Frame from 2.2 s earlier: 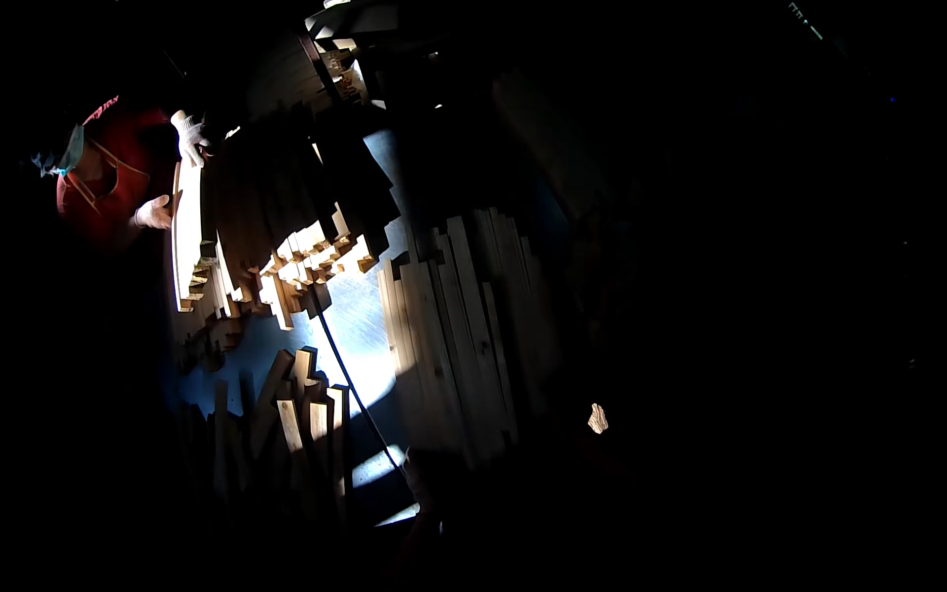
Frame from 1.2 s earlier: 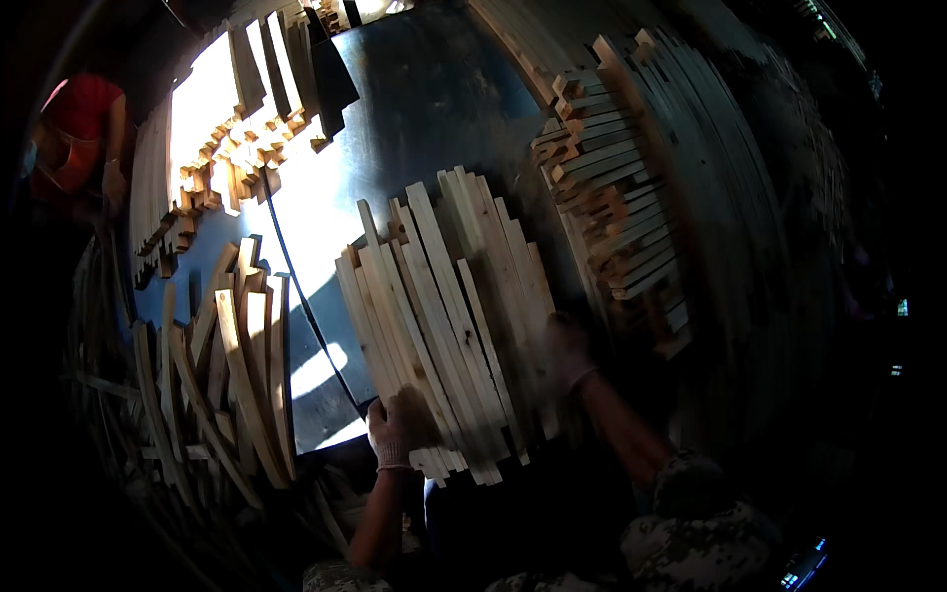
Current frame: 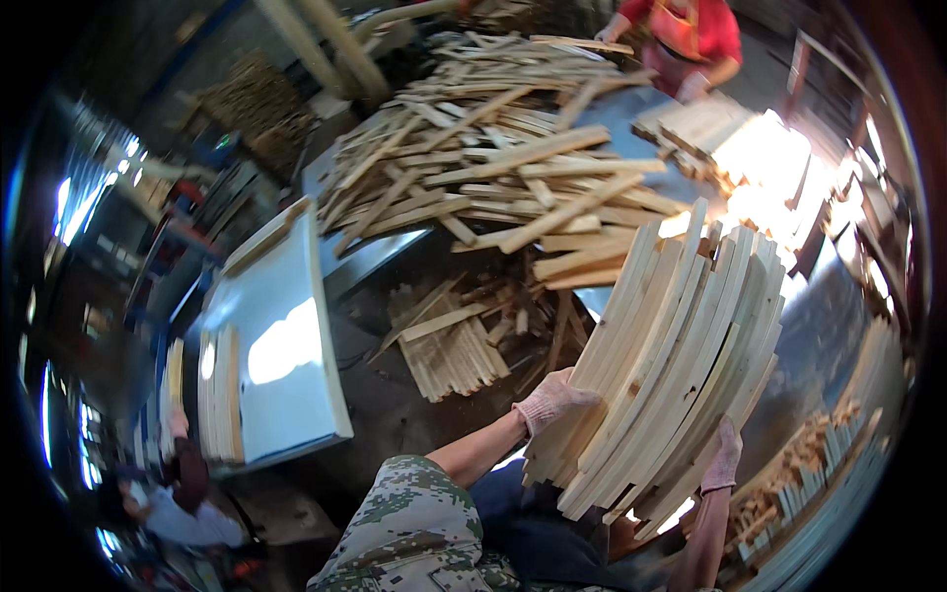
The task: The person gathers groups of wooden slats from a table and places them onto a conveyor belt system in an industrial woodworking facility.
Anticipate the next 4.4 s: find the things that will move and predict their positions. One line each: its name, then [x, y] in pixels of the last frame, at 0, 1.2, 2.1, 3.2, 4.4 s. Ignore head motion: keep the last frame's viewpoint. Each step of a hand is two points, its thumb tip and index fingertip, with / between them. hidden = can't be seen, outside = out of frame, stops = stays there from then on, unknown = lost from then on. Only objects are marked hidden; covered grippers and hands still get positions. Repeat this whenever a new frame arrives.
bundle of pale wooden slats: [666, 370] [318, 411] [289, 360] [270, 359] [268, 352]
left hand: [597, 398]/[595, 382] [264, 427]/[280, 430] [240, 392]/[238, 387] [241, 420]/[236, 407] [267, 434]/[245, 404]
right hand: [728, 418]/[722, 413] [322, 390]/[333, 387] [304, 350]/[317, 344] [286, 388]/[314, 354] [311, 428]/[315, 376]

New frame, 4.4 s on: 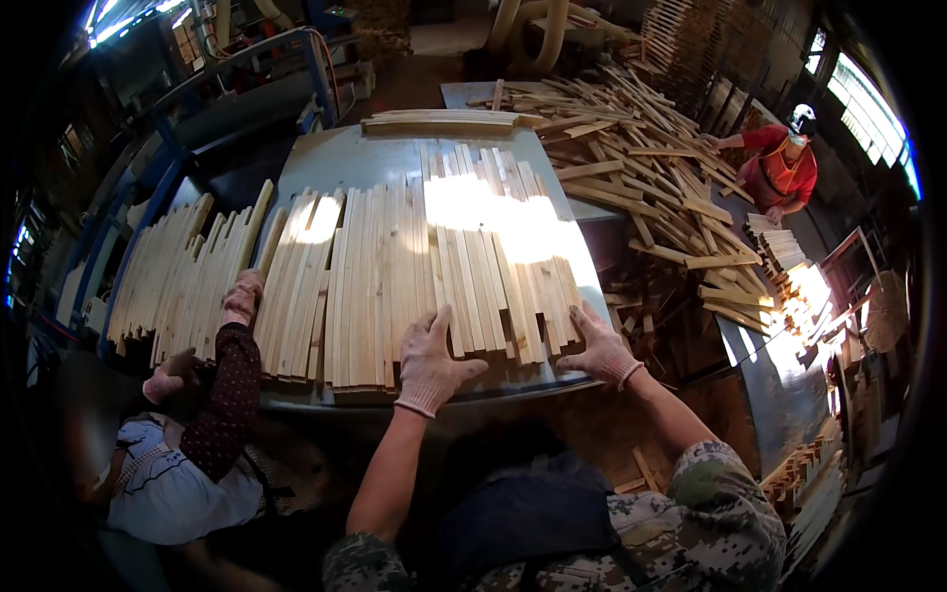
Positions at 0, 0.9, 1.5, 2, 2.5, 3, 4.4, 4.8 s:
left hand: [480, 364]/[443, 312] [412, 440]/[401, 425] [413, 504]/[414, 511] [416, 518]/[418, 521] unknown
right hand: [557, 365]/[574, 305] [508, 348]/[521, 298] [447, 263]/[473, 221] [447, 266]/[472, 235] stops

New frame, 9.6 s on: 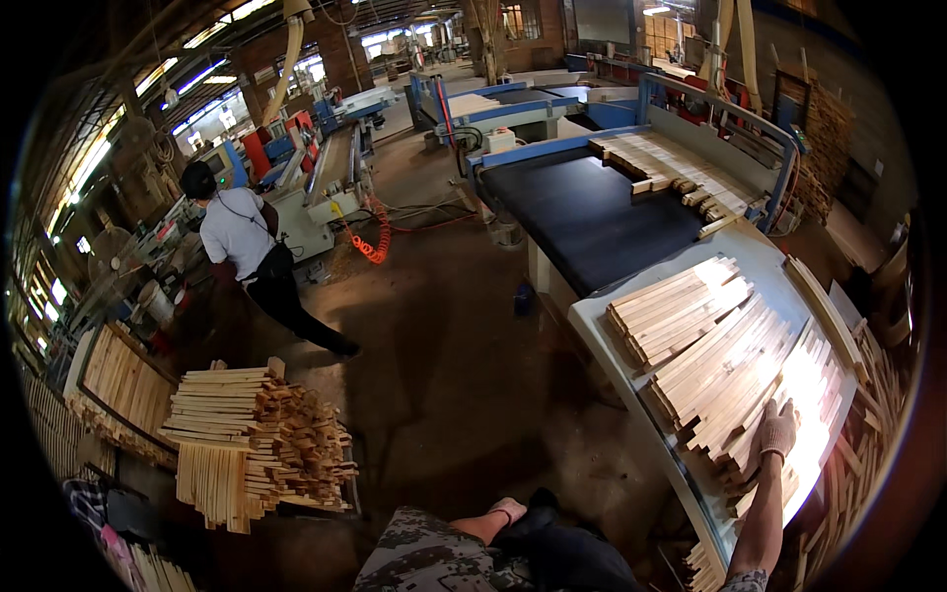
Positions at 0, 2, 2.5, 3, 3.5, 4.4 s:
left hand: [524, 508]/[518, 513] [531, 475]/[528, 473] [635, 378]/[651, 348] [650, 368]/[672, 351] [683, 350]/[697, 339] [660, 380]/[692, 356]
right hand: [773, 404]/[793, 401] [769, 408]/[790, 409] [767, 407]/[789, 409] [766, 414]/[789, 415] [765, 420]/[786, 421] [766, 425]/[788, 426]

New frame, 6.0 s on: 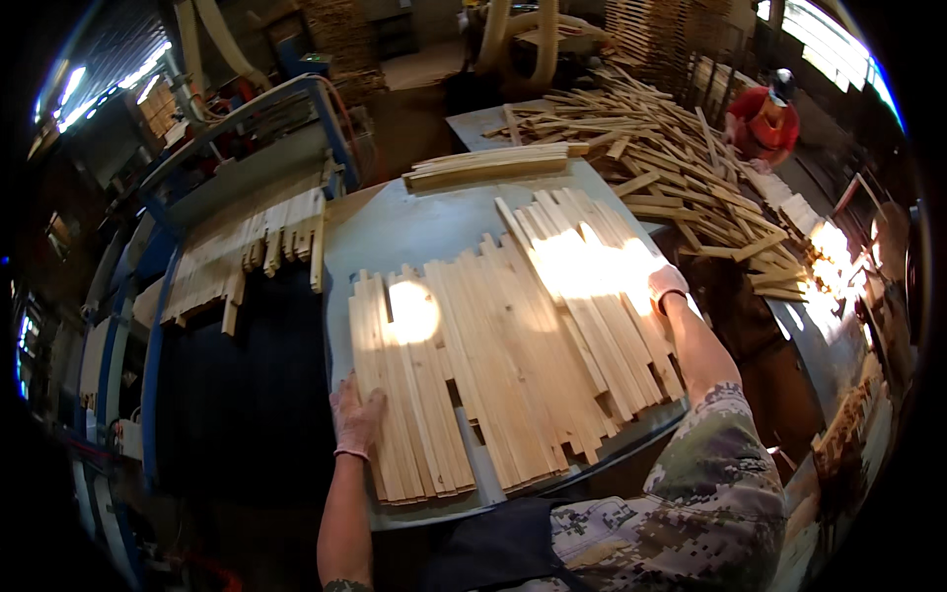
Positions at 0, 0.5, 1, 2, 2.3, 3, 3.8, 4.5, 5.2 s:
bundle of pale wooden slats: [595, 296] [602, 292] [607, 285] [613, 280] [603, 276] [602, 277] [595, 269] [601, 279] [608, 288]
wide batch of wooden slats: [506, 358] [513, 359] [515, 352] [526, 345] [527, 339] [522, 340] [525, 332] [515, 351] [511, 359]
left hand: [378, 393]/[357, 372] [385, 389]/[362, 369] [389, 382]/[363, 364] [396, 376]/[371, 358] [393, 376]/[368, 359] [392, 377]/[365, 361] [396, 373]/[369, 357] [387, 388]/[354, 371] [391, 369]/[353, 356]
right hand: [656, 287]/[660, 288] [662, 286]/[668, 288] [664, 279]/[670, 283] [659, 271]/[664, 275] [653, 267]/[658, 272] [642, 261]/[648, 265] [638, 255]/[643, 259] [656, 268]/[662, 270] [655, 277]/[663, 281]

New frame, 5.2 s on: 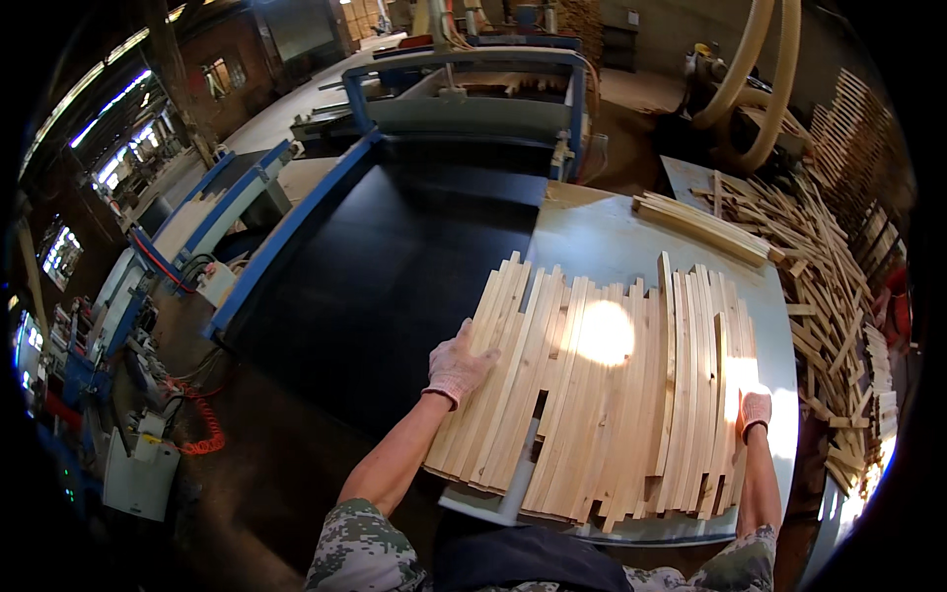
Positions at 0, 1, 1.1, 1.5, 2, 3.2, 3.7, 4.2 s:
bundle of pale wooden slats: [706, 385] [661, 385] [642, 381] [625, 386] [632, 383] [677, 397] [682, 400] [673, 396]
narrow batch of wooden slats: [496, 373] [483, 367] [455, 367] [444, 364] [453, 360] stops
wide batch of wooden slats: [595, 400] [543, 389] [520, 386] [494, 381] [495, 368] stops
few long wooden slats: hidden hidden hidden hidden hidden [711, 415] [709, 414] [735, 405]
left hand: [496, 353]/[467, 323] [473, 345]/[438, 323] [458, 346]/[425, 325] [455, 345]/[432, 323] [590, 381]/[570, 356] [705, 435]/[692, 397] [695, 437]/[692, 400] [683, 428]/[676, 393]
right hand: [743, 397]/[746, 404] [698, 386]/[704, 394] [678, 383]/[685, 391] [667, 383]/[681, 386] [631, 379]/[634, 380] [717, 404]/[712, 403] [713, 404]/[710, 401] [739, 401]/[743, 390]

